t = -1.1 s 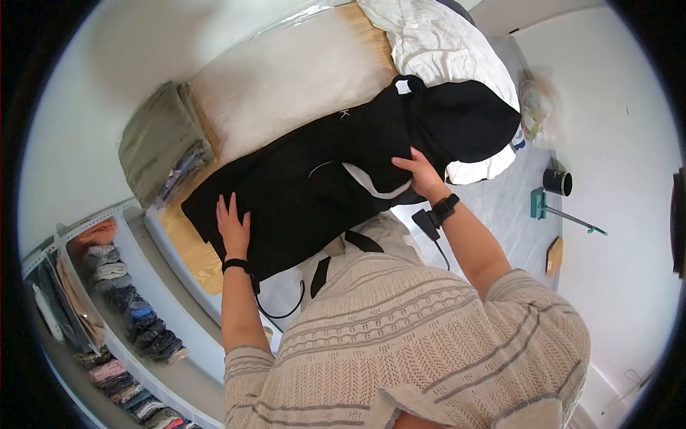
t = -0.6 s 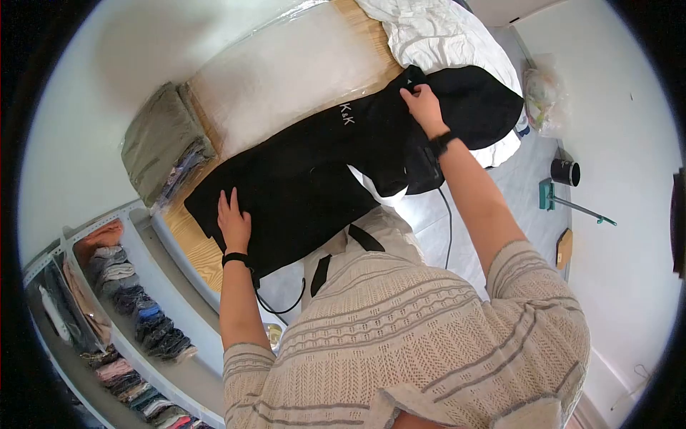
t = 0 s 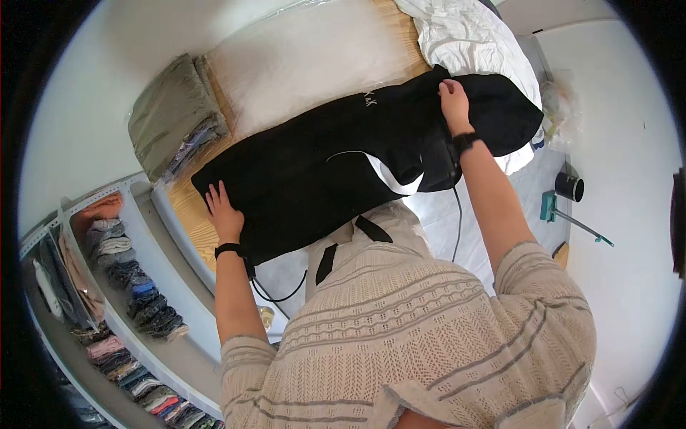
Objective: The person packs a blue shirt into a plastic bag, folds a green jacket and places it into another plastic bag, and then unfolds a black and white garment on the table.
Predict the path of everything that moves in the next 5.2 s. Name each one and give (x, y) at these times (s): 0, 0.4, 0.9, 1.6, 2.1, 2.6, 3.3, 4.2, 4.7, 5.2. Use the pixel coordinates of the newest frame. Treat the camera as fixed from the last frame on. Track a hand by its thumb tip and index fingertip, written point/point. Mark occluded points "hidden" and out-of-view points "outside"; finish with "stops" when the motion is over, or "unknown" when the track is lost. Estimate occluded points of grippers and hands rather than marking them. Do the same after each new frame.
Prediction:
black hoodie with white stripe: (348, 159) (350, 158) (357, 170) (366, 172) (370, 168) (340, 169) (339, 174) (335, 169) (350, 159) (349, 161)
left hand: (231, 211)/(221, 181) (329, 199)/(330, 172) (290, 220)/(293, 202) (274, 260)/(270, 242) (232, 292)/(230, 280) (212, 196)/(201, 189) (223, 180)/(216, 174) (220, 176)/(193, 169) (218, 174)/(217, 162) (203, 192)/(204, 182)
right hand: (438, 85)/(441, 84) (401, 184)/(414, 161) (424, 155)/(423, 159) (429, 110)/(416, 96) (439, 119)/(433, 110) (426, 96)/(427, 95) (411, 106)/(414, 100) (370, 126)/(362, 106) (429, 109)/(435, 84) (432, 89)/(441, 77)

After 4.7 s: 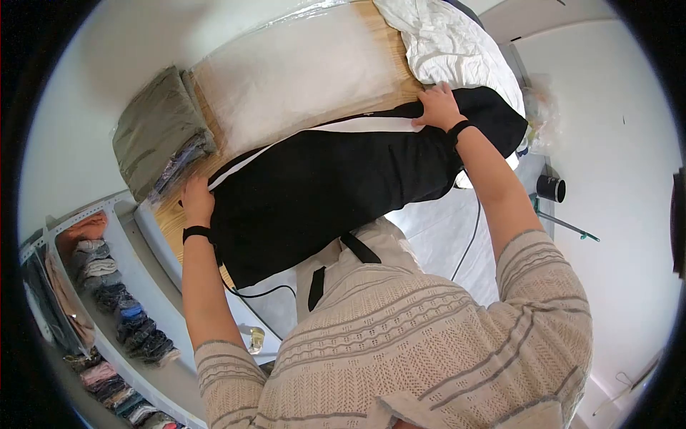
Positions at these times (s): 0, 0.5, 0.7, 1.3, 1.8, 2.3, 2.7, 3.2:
black hoodie with white stripe: (343, 176) (343, 179) (323, 152) (319, 144) (319, 155) (321, 163) stops
left hand: (207, 194)/(205, 181) (192, 212)/(193, 202) (174, 207)/(173, 196) (197, 224)/(180, 217) (217, 257)/(214, 262) (229, 242)/(210, 233) (235, 237)/(213, 228) (235, 237)/(212, 228)
right hand: (418, 124)/(424, 98) (424, 105)/(432, 92) (403, 58)/(410, 44) (402, 92)/(403, 82) (423, 161)/(428, 167) (413, 108)/(423, 111) (441, 97)/(441, 97) (422, 173)/(438, 175)

